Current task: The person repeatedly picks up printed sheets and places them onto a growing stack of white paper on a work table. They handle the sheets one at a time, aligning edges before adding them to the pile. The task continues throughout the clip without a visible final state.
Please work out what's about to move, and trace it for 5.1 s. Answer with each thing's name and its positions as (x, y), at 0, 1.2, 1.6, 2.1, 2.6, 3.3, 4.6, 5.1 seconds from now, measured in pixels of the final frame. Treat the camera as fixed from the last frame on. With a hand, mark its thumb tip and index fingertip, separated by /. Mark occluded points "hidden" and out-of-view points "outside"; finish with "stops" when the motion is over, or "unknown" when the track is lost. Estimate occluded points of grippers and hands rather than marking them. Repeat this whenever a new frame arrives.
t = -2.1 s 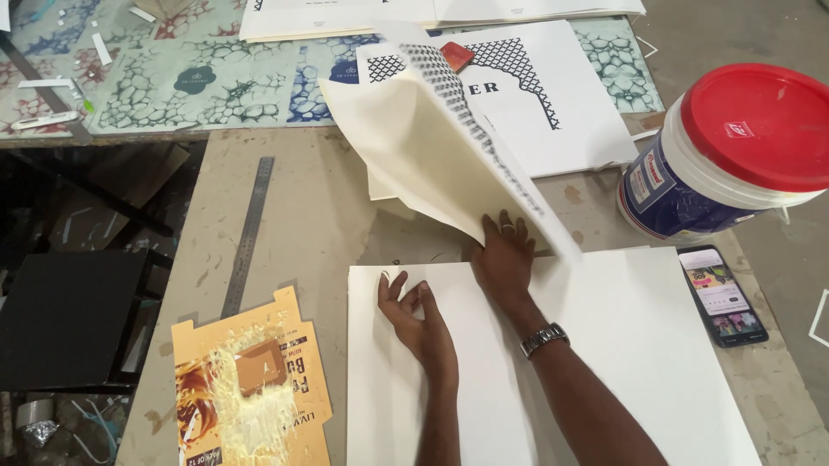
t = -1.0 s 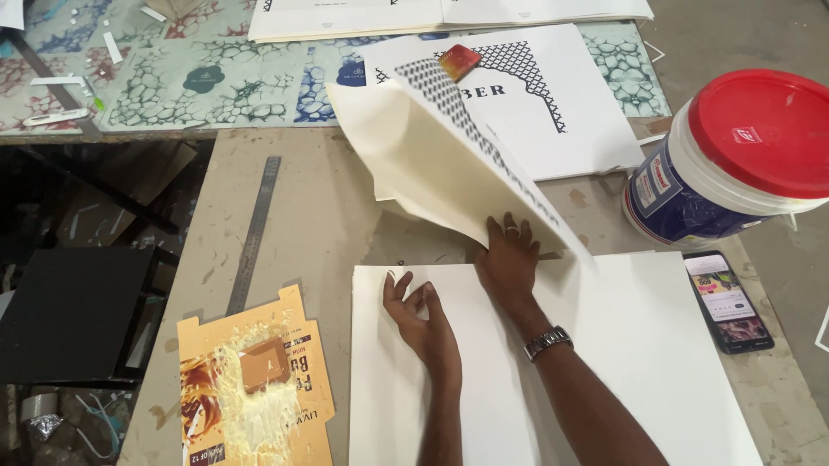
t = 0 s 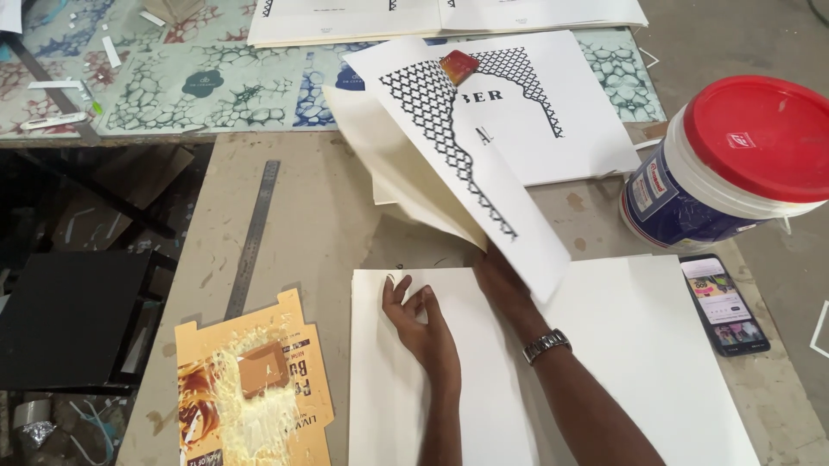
right hand: (478, 247)/(484, 231) (474, 252)/(489, 225) (477, 257)/(481, 254) (480, 258)/(489, 230) stops

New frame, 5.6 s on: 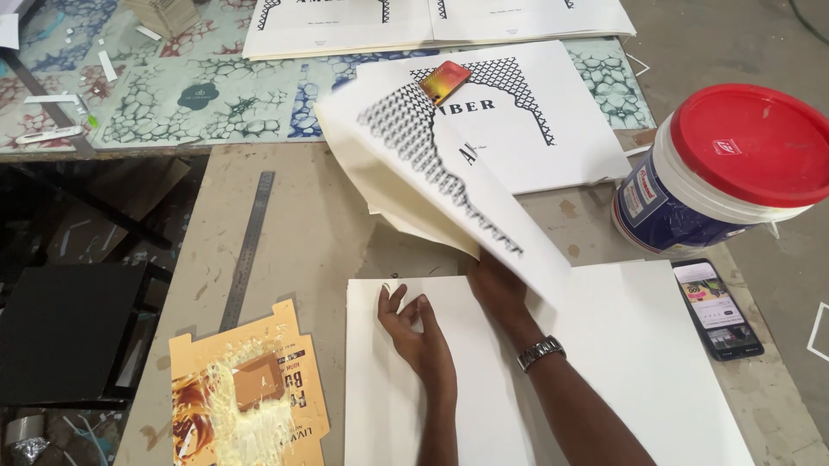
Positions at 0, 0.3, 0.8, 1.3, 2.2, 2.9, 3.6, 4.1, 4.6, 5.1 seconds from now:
white sheet printed with black AMBER arch design: (444, 179) (445, 178) (443, 176) (444, 168) (441, 177) (444, 180) (481, 131) (506, 129) (503, 131) (460, 114)
right hand: (475, 259)/(483, 231) (473, 262)/(485, 232) (475, 261)/(484, 230) (468, 258)/(483, 231) (468, 260)/(482, 231) (470, 256)/(485, 223) (470, 207)/(494, 193) (466, 213)/(493, 181) (465, 213)/(493, 181) (475, 225)/(485, 183)

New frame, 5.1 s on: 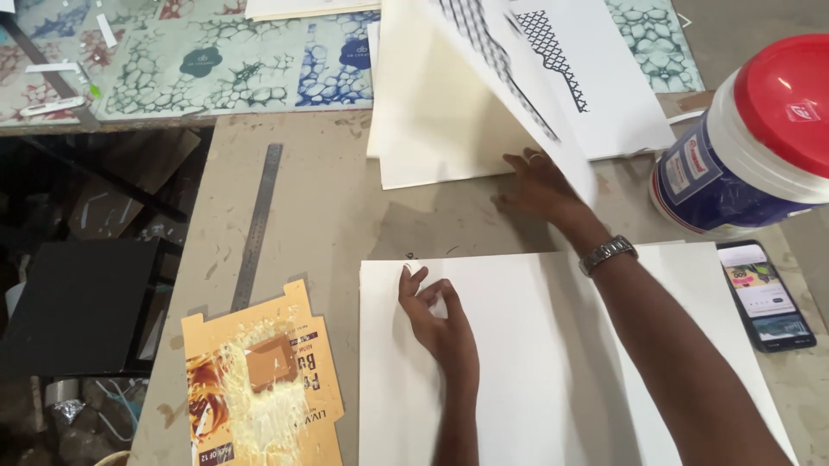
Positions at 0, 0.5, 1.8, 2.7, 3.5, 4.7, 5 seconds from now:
left hand: (445, 286)/(409, 268) (443, 286)/(407, 268) outside (355, 389)/(345, 346) (314, 415)/(300, 379) (310, 457)/(317, 416) (338, 370)/(351, 331)
right hand: (495, 202)/(506, 155) (495, 319)/(498, 290) (492, 302)/(502, 270) (483, 307)/(501, 268) (489, 310)/(506, 278) (491, 304)/(508, 274) (490, 303)/(504, 269)

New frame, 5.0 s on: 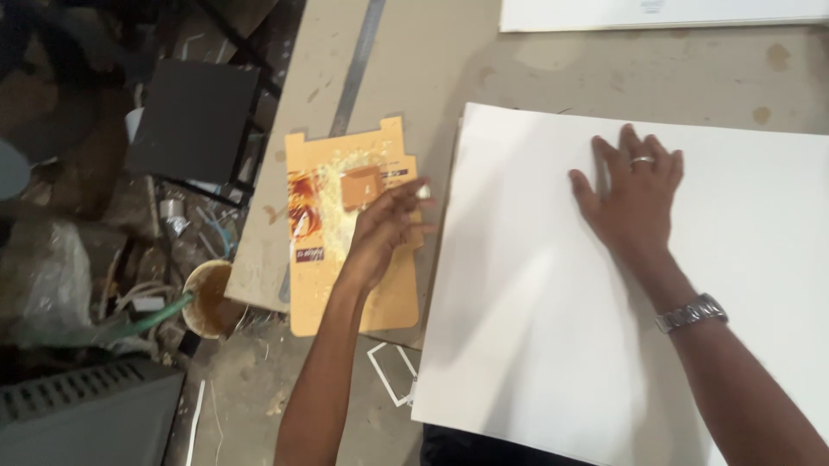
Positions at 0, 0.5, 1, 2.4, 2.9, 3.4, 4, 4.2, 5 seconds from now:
left hand: (407, 220)/(422, 186) (458, 127)/(465, 109) (458, 134)/(466, 122) (426, 276)/(442, 261) (414, 397)/(428, 386) (407, 396)/(425, 393) (399, 394)/(417, 374) (412, 271)/(440, 228) (447, 137)/(480, 114)
right hand: (576, 177)/(601, 141) (578, 175)/(602, 138) (577, 174)/(602, 138) (581, 176)/(606, 145) (603, 186)/(616, 156) (607, 177)/(622, 189) (601, 175)/(622, 155) (605, 172)/(624, 139) (592, 182)/(615, 151)

